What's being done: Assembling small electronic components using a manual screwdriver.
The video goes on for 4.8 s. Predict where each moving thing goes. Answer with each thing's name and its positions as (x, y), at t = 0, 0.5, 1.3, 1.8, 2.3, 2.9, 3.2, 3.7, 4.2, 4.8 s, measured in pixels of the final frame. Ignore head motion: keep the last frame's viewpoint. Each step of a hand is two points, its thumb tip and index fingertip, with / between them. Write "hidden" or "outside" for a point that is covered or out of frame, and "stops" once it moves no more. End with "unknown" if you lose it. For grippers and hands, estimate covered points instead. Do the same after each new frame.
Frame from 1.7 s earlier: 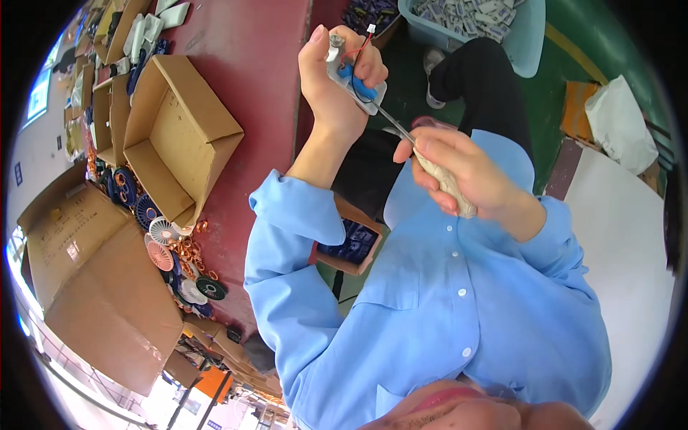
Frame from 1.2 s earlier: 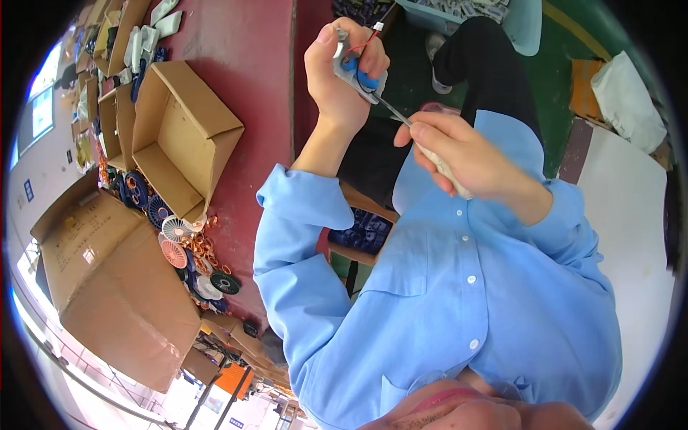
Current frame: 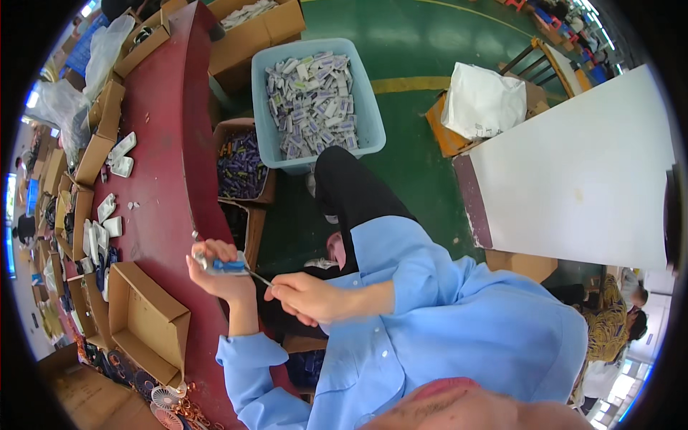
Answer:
screwdriver with cream wrapped handle: (282, 290) (304, 273) (307, 263) (303, 260) (303, 259) (298, 256) (295, 250) (289, 228) (299, 221) (298, 225)
white plastic casing: (220, 263) (248, 247) (262, 254) (261, 252) (261, 251) (257, 260) (257, 262) (268, 257) (268, 255) (280, 249)
blue battery with wire lead: (228, 266) (256, 249) (264, 258) (263, 258) (263, 255) (259, 266) (258, 263) (267, 247) (265, 237) (277, 236)
left hand: (187, 260)/(208, 260) (213, 227)/(247, 231) (223, 223)/(261, 225) (227, 220)/(264, 220) (231, 222)/(259, 222) (223, 232)/(254, 232) (225, 232)/(257, 231) (242, 219)/(270, 225) (242, 210)/(265, 224) (249, 211)/(269, 225)
right hand: (274, 292)/(271, 304) (292, 266)/(289, 277) (303, 266)/(303, 273) (300, 262)/(298, 270) (297, 261)/(298, 270) (294, 262)/(302, 261) (293, 255)/(303, 253) (287, 234)/(306, 236) (285, 229)/(306, 234) (294, 229)/(312, 230)

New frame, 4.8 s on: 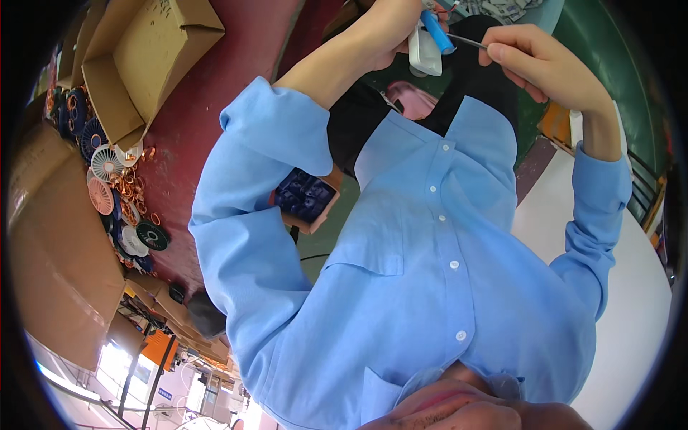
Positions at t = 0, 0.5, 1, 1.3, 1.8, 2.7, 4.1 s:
screwdriver with cream wrapped handle: (490, 49) (475, 58) (468, 66) (483, 53) (475, 27) (506, 68) (500, 64)
white plastic casing: (424, 45) (419, 34) (421, 32) (415, 41) (405, 47) (414, 39) (448, 38)
blue battery with wire lead: (436, 32) (422, 31) (426, 37) (423, 34) (410, 22) (411, 27) (448, 61)
left hand: outside/(442, 15) outside outside/(438, 1) outside/(445, 15) outside/(456, 30) outside/(436, 5) outside/(457, 39)
right hand: (491, 49)/(491, 68) (480, 65)/(475, 80) (474, 68)/(460, 82) (486, 54)/(481, 72) (480, 26)/(490, 50) (499, 74)/(512, 87) (459, 57)/(482, 48)

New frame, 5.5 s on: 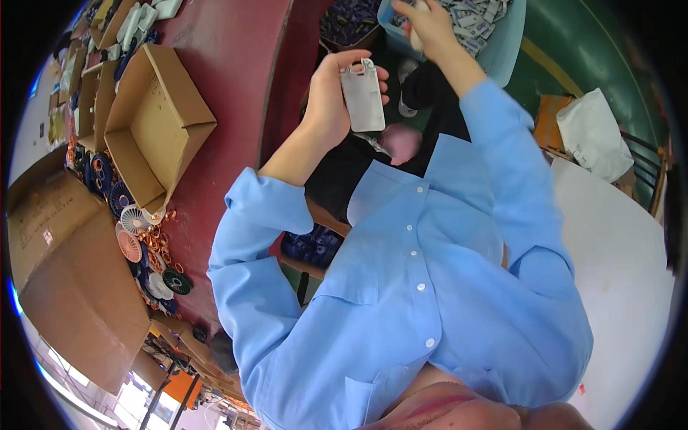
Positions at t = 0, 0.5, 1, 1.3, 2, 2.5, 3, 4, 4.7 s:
screwdriver with cream wrapped handle: (418, 21) (446, 109) (413, 147) (421, 147) (424, 108) (418, 112) (437, 98) (415, 109) (415, 101)
white plastic casing: (362, 96) (356, 71) (357, 85) (364, 95) (366, 111) (364, 115) (355, 102) (361, 115) (357, 107)
left hand: (349, 57)/(376, 55) (330, 42)/(365, 28) (335, 67)/(364, 65) (347, 64)/(376, 68) (350, 39)/(395, 83) (364, 51)/(391, 85) (339, 35)/(376, 66) (357, 40)/(387, 89) (344, 32)/(379, 80)
right hand: (405, 7)/(413, 4) (450, 110)/(432, 109) (413, 132)/(396, 154) (420, 129)/(401, 154) (429, 113)/(446, 113) (427, 121)/(436, 120) (442, 109)/(452, 106) (432, 119)/(451, 121) (439, 121)/(449, 115)

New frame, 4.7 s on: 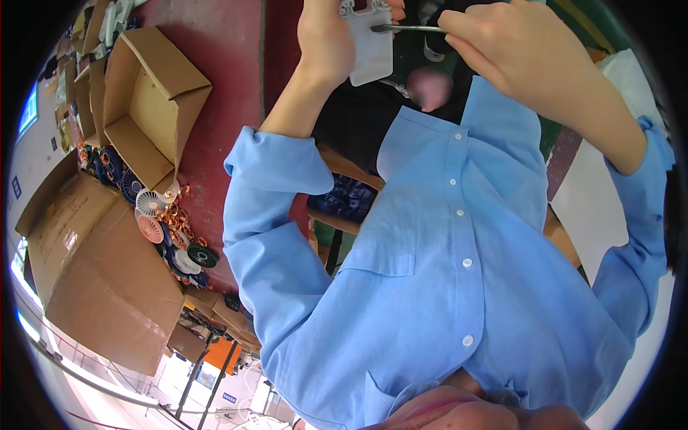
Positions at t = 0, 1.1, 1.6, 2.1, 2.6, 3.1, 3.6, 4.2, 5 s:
screwdriver with cream wrapped handle: (441, 30) (438, 43) (449, 37) (442, 51) (420, 39) (431, 43) (435, 42) (454, 50) (470, 62)
white plastic casing: (369, 43) (384, 59) (388, 54) (368, 28) (361, 32) (372, 38) (373, 40) (412, 51) (380, 44)
left hand: outside/(391, 9) outside/(418, 36) outside/(420, 32) (301, 42)/outside (275, 60)/outside (307, 70)/outside (295, 38)/outside (432, 73)/(432, 27) outside
right hand: (473, 54)/(486, 47) (470, 51)/(481, 42) (477, 50)/(488, 38) (403, 41)/(403, 51) (367, 36)/(389, 31) (378, 41)/(398, 31) (381, 48)/(406, 37) (403, 55)/(419, 42) (434, 62)/(446, 57)

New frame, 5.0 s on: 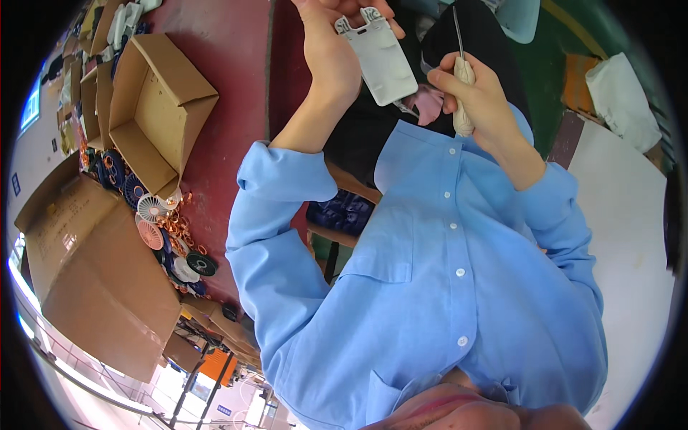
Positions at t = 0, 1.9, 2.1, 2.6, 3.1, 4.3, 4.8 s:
screwdriver with cream wrapped handle: (463, 75) hidden outside (522, 36) (494, 11) outside outside
left hand: outside/(367, 0) (394, 10)/(386, 14) (394, 23)/(385, 24) (409, 57)/(393, 36) (398, 92)/(382, 61) (359, 80)/(363, 91) (408, 56)/(385, 20)

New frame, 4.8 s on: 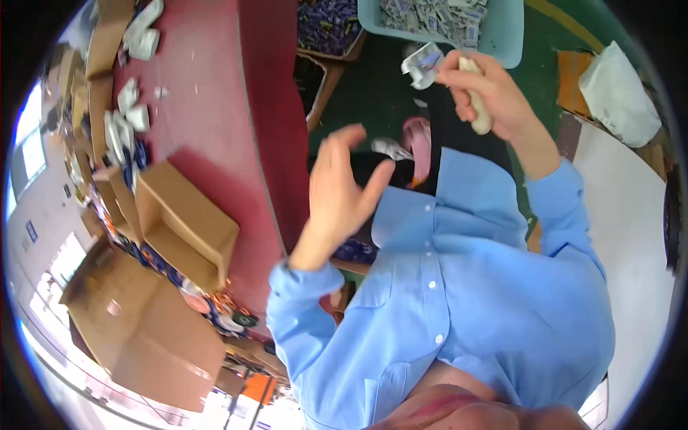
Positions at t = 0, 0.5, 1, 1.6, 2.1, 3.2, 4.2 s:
screwdriver with cream wrapped handle: (471, 81) (447, 197) (453, 203) (419, 242) (408, 245) (389, 235) (392, 218)
white plastic casing: (423, 66) (369, 187) (372, 175) (349, 158) (349, 185) (340, 178) (358, 189)
purple battery with wire lead: (429, 60) (372, 208) (370, 191) (347, 164) (354, 192) (345, 181) (364, 195)
left hand: (387, 166)/(362, 134) (392, 175)/(397, 144) (374, 152)/(397, 132) (311, 123)/(358, 122) (333, 164)/(360, 153) (290, 151)/(336, 155) (325, 160)/(369, 167)
right hand: (442, 74)/(441, 79) (421, 193)/(414, 184) (426, 198)/(416, 186) (415, 241)/(400, 230) (400, 234)/(380, 235) (380, 224)/(368, 221) (387, 225)/(383, 212)

